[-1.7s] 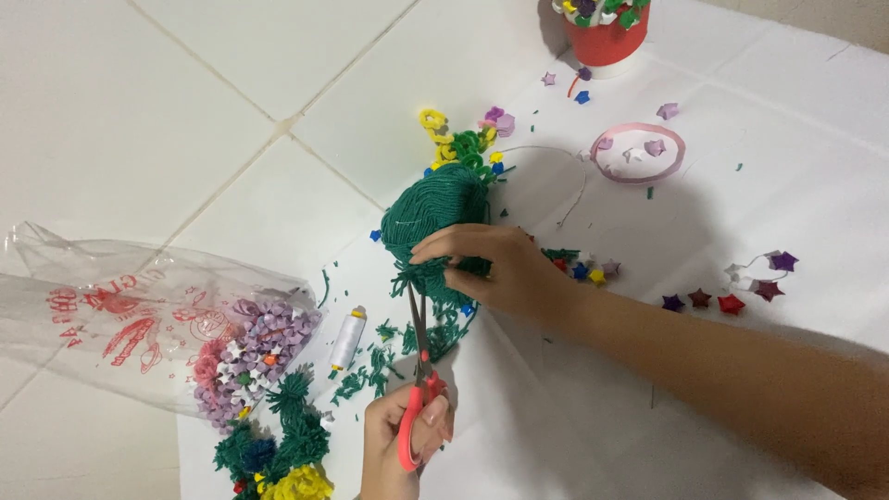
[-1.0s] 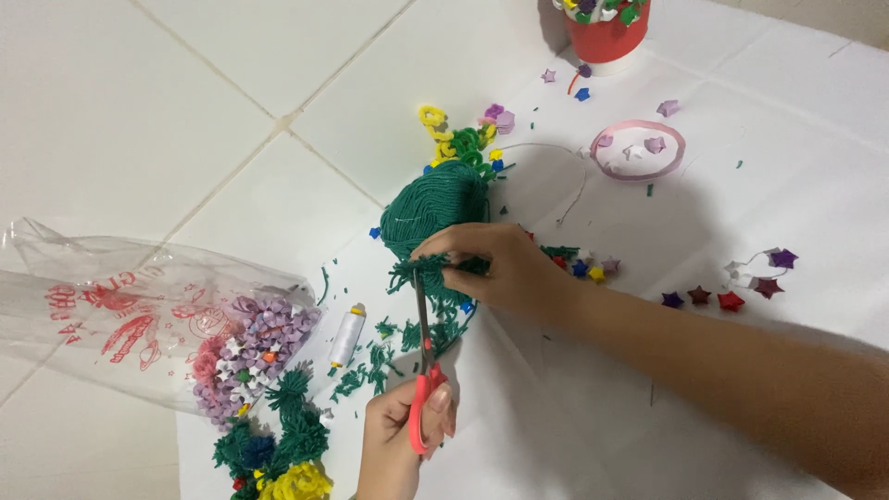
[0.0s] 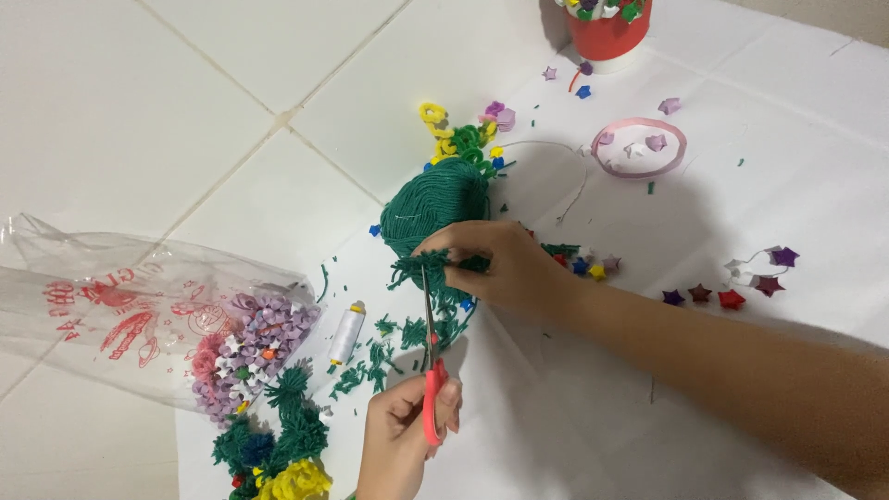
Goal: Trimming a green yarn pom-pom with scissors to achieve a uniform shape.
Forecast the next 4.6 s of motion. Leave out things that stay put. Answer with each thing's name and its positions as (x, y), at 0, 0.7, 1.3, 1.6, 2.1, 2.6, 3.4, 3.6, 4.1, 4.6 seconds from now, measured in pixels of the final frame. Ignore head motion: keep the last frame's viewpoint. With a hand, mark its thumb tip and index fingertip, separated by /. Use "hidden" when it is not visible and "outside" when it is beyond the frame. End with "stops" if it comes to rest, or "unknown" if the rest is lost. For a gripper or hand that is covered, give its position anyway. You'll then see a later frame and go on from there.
red-handled scissors: (433, 353) (377, 370) (312, 380) (313, 380) (378, 381) (302, 427) (363, 389) (310, 407) (343, 331) (359, 328)
green yarn pom-pom: (428, 269) (433, 266) (415, 310) (426, 314) (408, 323) (416, 318) (415, 319) (417, 320) (414, 310) (448, 263)
left hand: (456, 378)/(459, 424) (422, 398)/(437, 406) (358, 380)/(383, 414) (360, 379)/(386, 403) (416, 386)/(407, 375) (366, 403)/(369, 383) (401, 397)/(405, 388) (367, 391)/(380, 380) (378, 359)/(390, 381) (390, 364)/(391, 349)
right hand: (450, 268)/(415, 256) (451, 256)/(420, 248) (419, 304)/(412, 325) (439, 301)/(417, 319) (423, 314)/(406, 332) (422, 309)/(411, 317) (430, 310)/(417, 314) (431, 313)/(415, 316) (431, 317)/(412, 297) (463, 275)/(460, 246)

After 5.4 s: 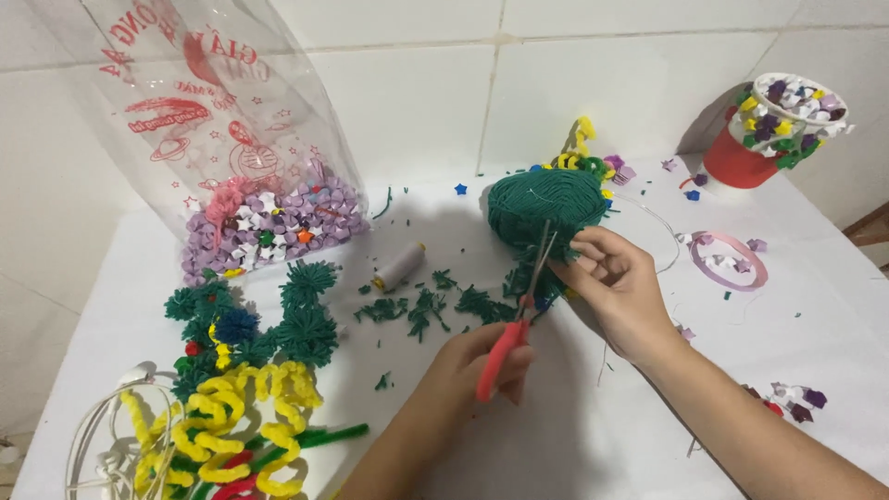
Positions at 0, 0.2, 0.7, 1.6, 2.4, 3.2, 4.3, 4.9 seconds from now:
left hand: (531, 352)/(518, 375) (527, 351)/(502, 389) (542, 353)/(519, 406) (546, 341)/(529, 405) (551, 344)/(523, 402) (555, 342)/(542, 398) (559, 344)/(540, 393) (562, 352)/(558, 392)
right hand: (569, 260)/(568, 247) (568, 262)/(577, 263) (562, 247)/(556, 227) (564, 251)/(552, 223) (562, 255)/(577, 254) (572, 251)/(550, 221) stops

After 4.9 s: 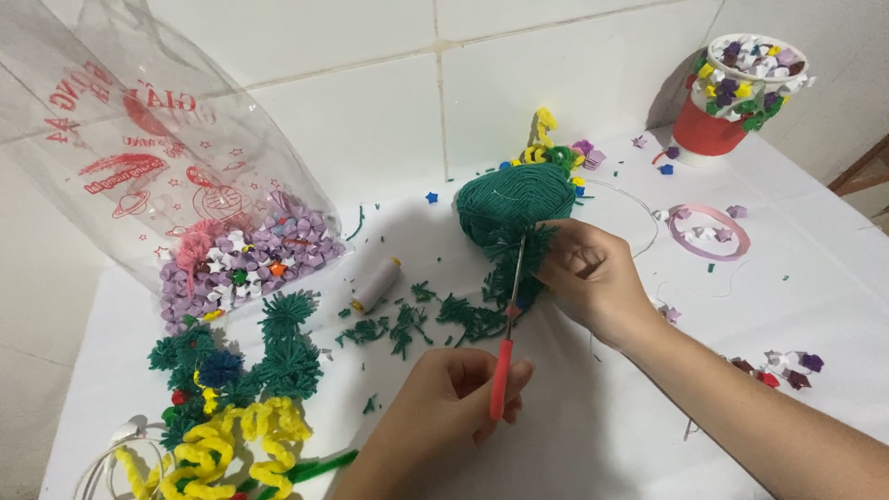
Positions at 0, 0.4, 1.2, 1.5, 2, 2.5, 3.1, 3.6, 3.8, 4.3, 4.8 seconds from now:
left hand: (532, 365)/(526, 405) (536, 366)/(517, 423) (530, 356)/(502, 409) (527, 357)/(510, 410) (544, 382)/(536, 412) (514, 360)/(500, 381) (521, 362)/(493, 401) (524, 357)/(501, 395) (524, 357)/(492, 400) (532, 358)/(496, 396) (530, 356)/(514, 391)

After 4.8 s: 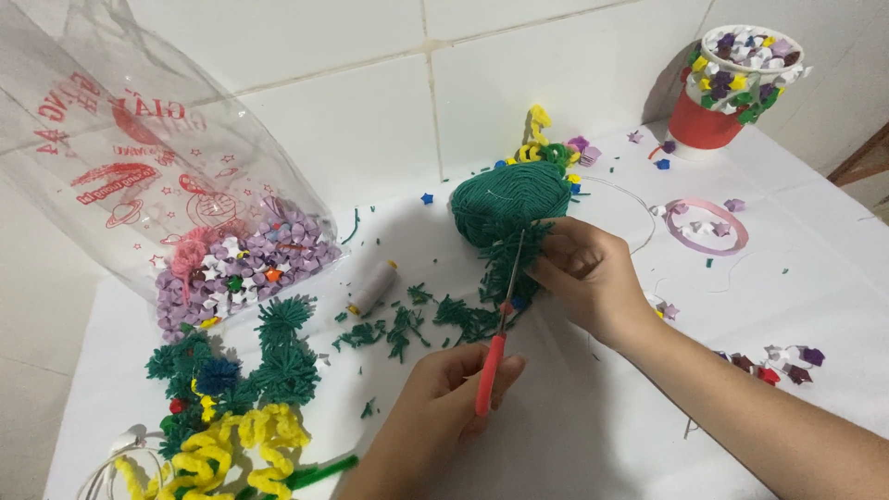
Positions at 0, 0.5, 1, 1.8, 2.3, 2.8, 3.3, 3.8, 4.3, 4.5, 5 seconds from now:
red-handled scissors: (503, 319) (506, 319) (507, 319) (509, 328) (514, 337) (506, 336) (502, 331) (503, 327) stops
left hand: (524, 356)/(510, 392) (524, 361)/(499, 407) (523, 362)/(498, 404) (535, 370)/(514, 414) (540, 382)/(525, 412) (529, 375)/(513, 407) (526, 363)/(502, 405) (526, 362)/(502, 407) (526, 366)/(497, 400) stops

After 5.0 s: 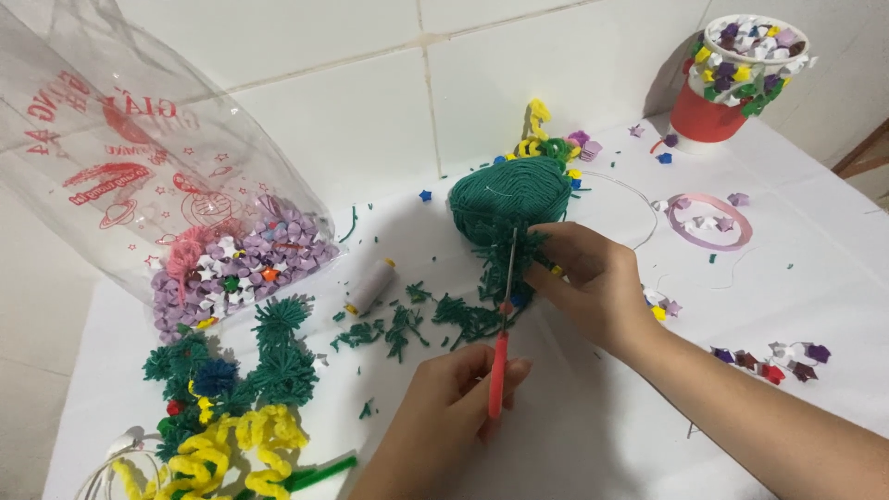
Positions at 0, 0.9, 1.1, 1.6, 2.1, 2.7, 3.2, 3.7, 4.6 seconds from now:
red-handled scissors: (504, 319) (516, 331) (512, 331) (410, 295) (441, 312) (418, 298) (417, 293) (401, 293) (403, 289)
green yarn pom-pom: (510, 249) (516, 248) (523, 238) (508, 257) (490, 300) (487, 297) (492, 291) (510, 276) (476, 310)
left hand: (525, 368)/(496, 401) (540, 385)/(528, 395) (536, 387)/(525, 396) (463, 319)/(460, 312) (481, 334)/(461, 294) (471, 318)/(476, 303) (470, 320)/(475, 307) (459, 310)/(463, 301) (456, 313)/(463, 303)
right hand: (529, 268)/(527, 237) (528, 265)/(530, 233) (537, 258)/(536, 227) (533, 262)/(519, 237) (504, 317)/(488, 288) (492, 307)/(468, 296) (496, 299)/(470, 286) (537, 263)/(509, 277) (518, 283)/(468, 307)

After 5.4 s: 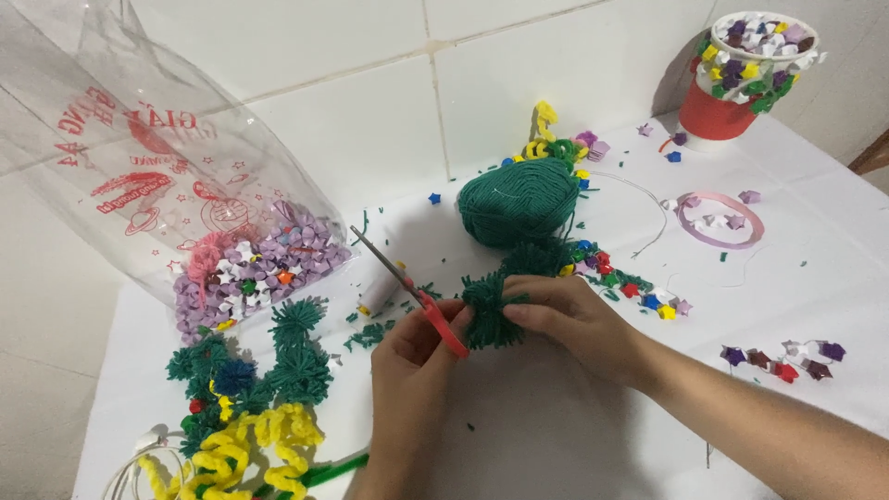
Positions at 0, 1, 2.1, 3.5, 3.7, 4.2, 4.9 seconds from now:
red-handled scissors: (415, 292) (421, 301) (332, 296) (443, 301) (421, 289) (428, 300) (441, 307)
green yarn pom-pom: (490, 310) (485, 311) (410, 277) (482, 294) (477, 294) (481, 300) (537, 255)
left hand: (468, 316)/(469, 301) (473, 331)/(467, 300) (397, 299)/(393, 286) (480, 325)/(474, 307) (465, 314)/(468, 301) (472, 318)/(470, 314) (487, 325)/(484, 314)
right hand: (506, 308)/(498, 335) (505, 318)/(484, 298) (587, 225)/(576, 229) (511, 304)/(498, 294) (502, 314)/(498, 309) (505, 306)/(505, 318) (544, 253)/(506, 260)

